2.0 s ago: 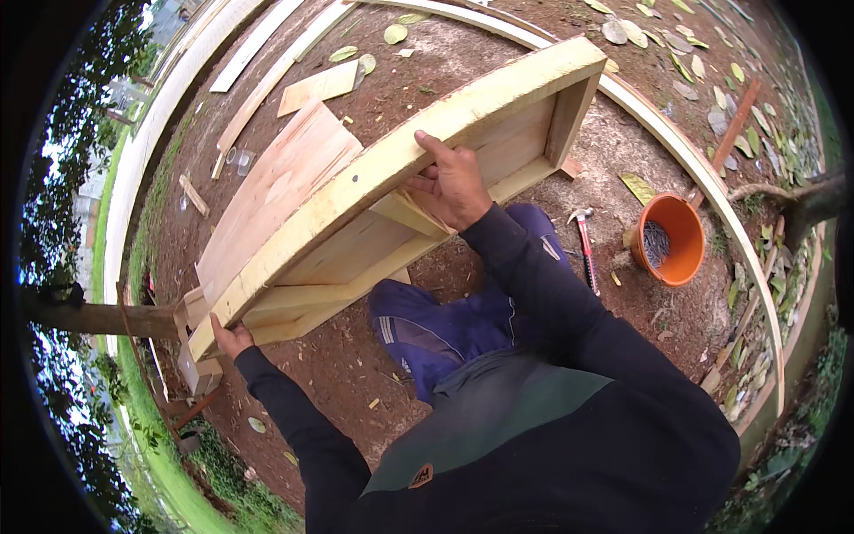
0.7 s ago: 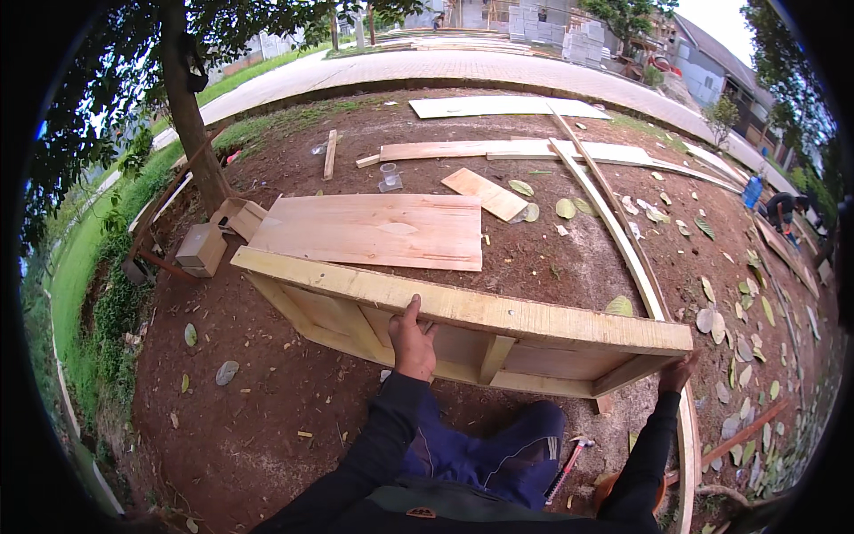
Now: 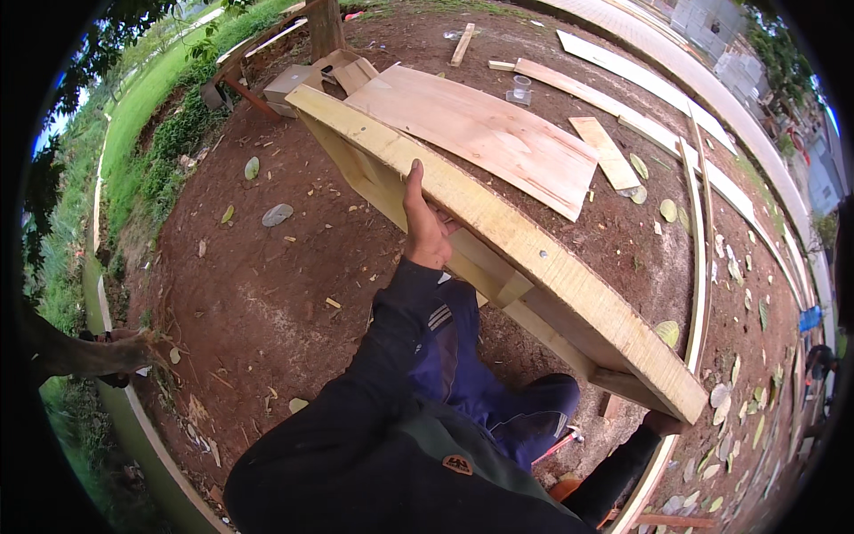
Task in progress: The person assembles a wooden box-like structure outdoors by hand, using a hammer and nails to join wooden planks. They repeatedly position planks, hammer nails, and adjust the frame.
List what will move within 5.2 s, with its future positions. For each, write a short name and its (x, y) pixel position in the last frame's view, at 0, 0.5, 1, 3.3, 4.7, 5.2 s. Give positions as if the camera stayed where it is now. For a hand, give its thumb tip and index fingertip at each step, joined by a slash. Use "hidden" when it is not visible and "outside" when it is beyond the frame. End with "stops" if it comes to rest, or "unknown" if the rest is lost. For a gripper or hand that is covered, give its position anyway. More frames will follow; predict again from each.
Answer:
wooden frame with plywood panel: (494, 260) (431, 191) (429, 193) (406, 203) stops
long steel nail: hidden hidden hidden hidden (372, 315) (356, 308)
short pale wooden plank: hidden (489, 283) hidden (479, 328) (485, 318) (485, 318)
left hand: (418, 161)/(436, 171) (310, 92)/(312, 97) (315, 93)/(317, 98) (473, 356)/(468, 348) (371, 323)/(367, 322) (359, 313)/(356, 312)
right hand: (696, 406)/(698, 390) (590, 248)/(570, 234) (576, 233)/(561, 218) (545, 238)/(536, 239) (560, 251)/(587, 236) (545, 240)/(568, 227)

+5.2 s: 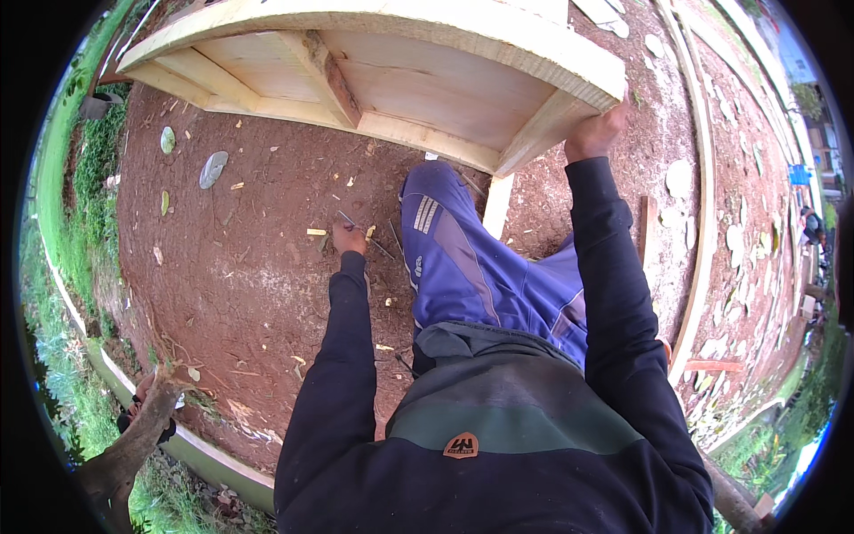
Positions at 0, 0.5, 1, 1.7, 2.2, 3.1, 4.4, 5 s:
wooden frame with plywood panel: (380, 73) (384, 56) (459, 53) (521, 76) (520, 84) (519, 86) (524, 81) (526, 83)
red-handled claw hammer: hidden (624, 315) (624, 315) (599, 307) stops
long steel nail: (348, 220) (467, 44) outside outside outside outside (540, 2) (541, 3)
left hand: (353, 224)/(350, 224) (493, 53)/(494, 46) (571, 13)/(568, 13) (553, 13)/(548, 10) (550, 9)/(545, 7) (552, 10)/(544, 6) (560, 16)/(550, 14) (564, 19)/(550, 17)
right hand: (582, 88)/(612, 73) (589, 83)/(591, 80) (575, 181)/(576, 180) (562, 317)/(581, 321) (569, 314)/(577, 320) (562, 312)/(571, 317) stops

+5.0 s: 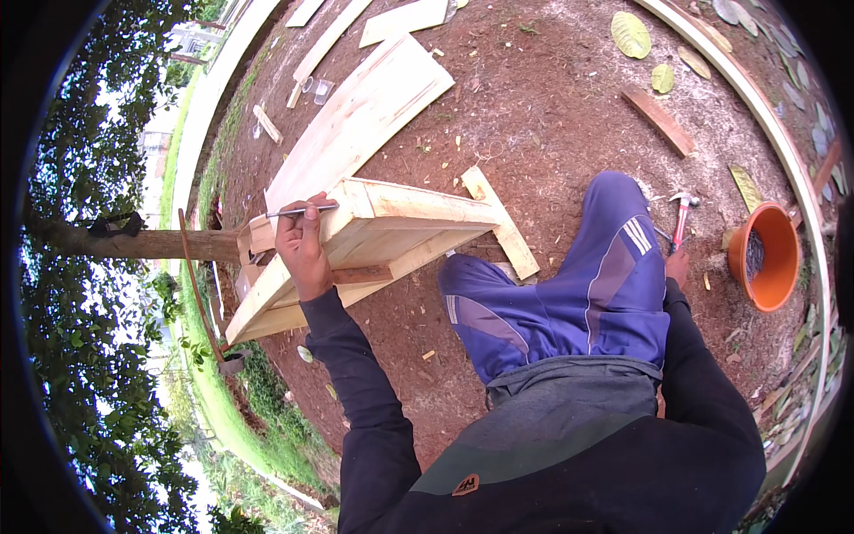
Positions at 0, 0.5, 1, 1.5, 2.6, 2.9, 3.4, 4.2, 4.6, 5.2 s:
wooden frame with plywood panel: (350, 248) (328, 263) (311, 271) (303, 277) stops
red-handled claw hammer: (681, 224) (682, 223) (653, 146) (384, 203) (339, 232) (333, 227) (361, 188) (345, 226) (357, 223) (332, 204)
long steel nail: (302, 210) (309, 203) (327, 200) (336, 204) stops
left hand: (311, 205)/(315, 202) (315, 202)/(311, 199) (329, 201)/(332, 192) (341, 198)/(341, 193) (341, 191)/(346, 193) stops
right hand: (664, 256)/(678, 251) (673, 240)/(678, 243) (650, 181)/(650, 181) (500, 217)/(498, 191) (465, 228)/(460, 202) (461, 229)/(456, 201) (473, 219)/(470, 198) (456, 230)/(457, 213) (463, 232)/(467, 216) (462, 228)/(459, 201)

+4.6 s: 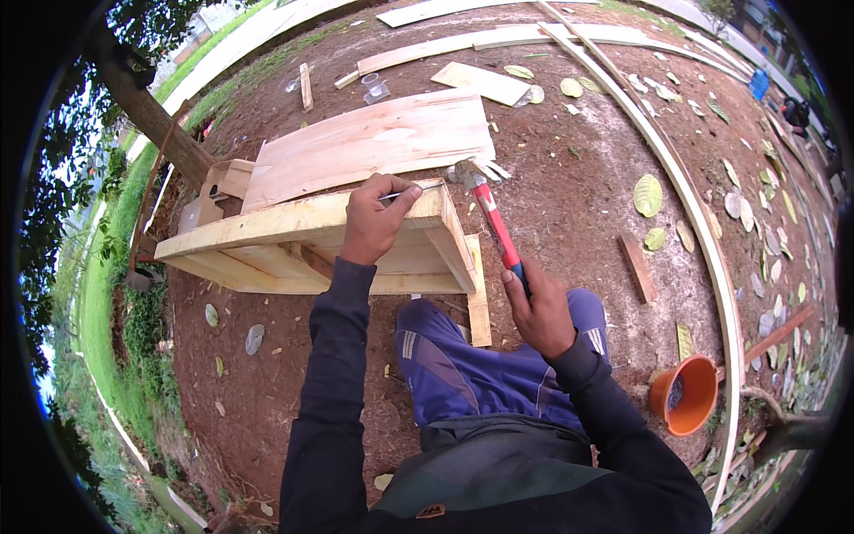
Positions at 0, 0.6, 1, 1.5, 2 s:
red-handled claw hammer: (495, 220) (555, 198) (506, 242) (531, 196) (500, 248)
right hand: (507, 277)/(511, 266) (527, 271)/(530, 251) (511, 294)/(516, 289) (522, 271)/(523, 252) (506, 300)/(512, 302)

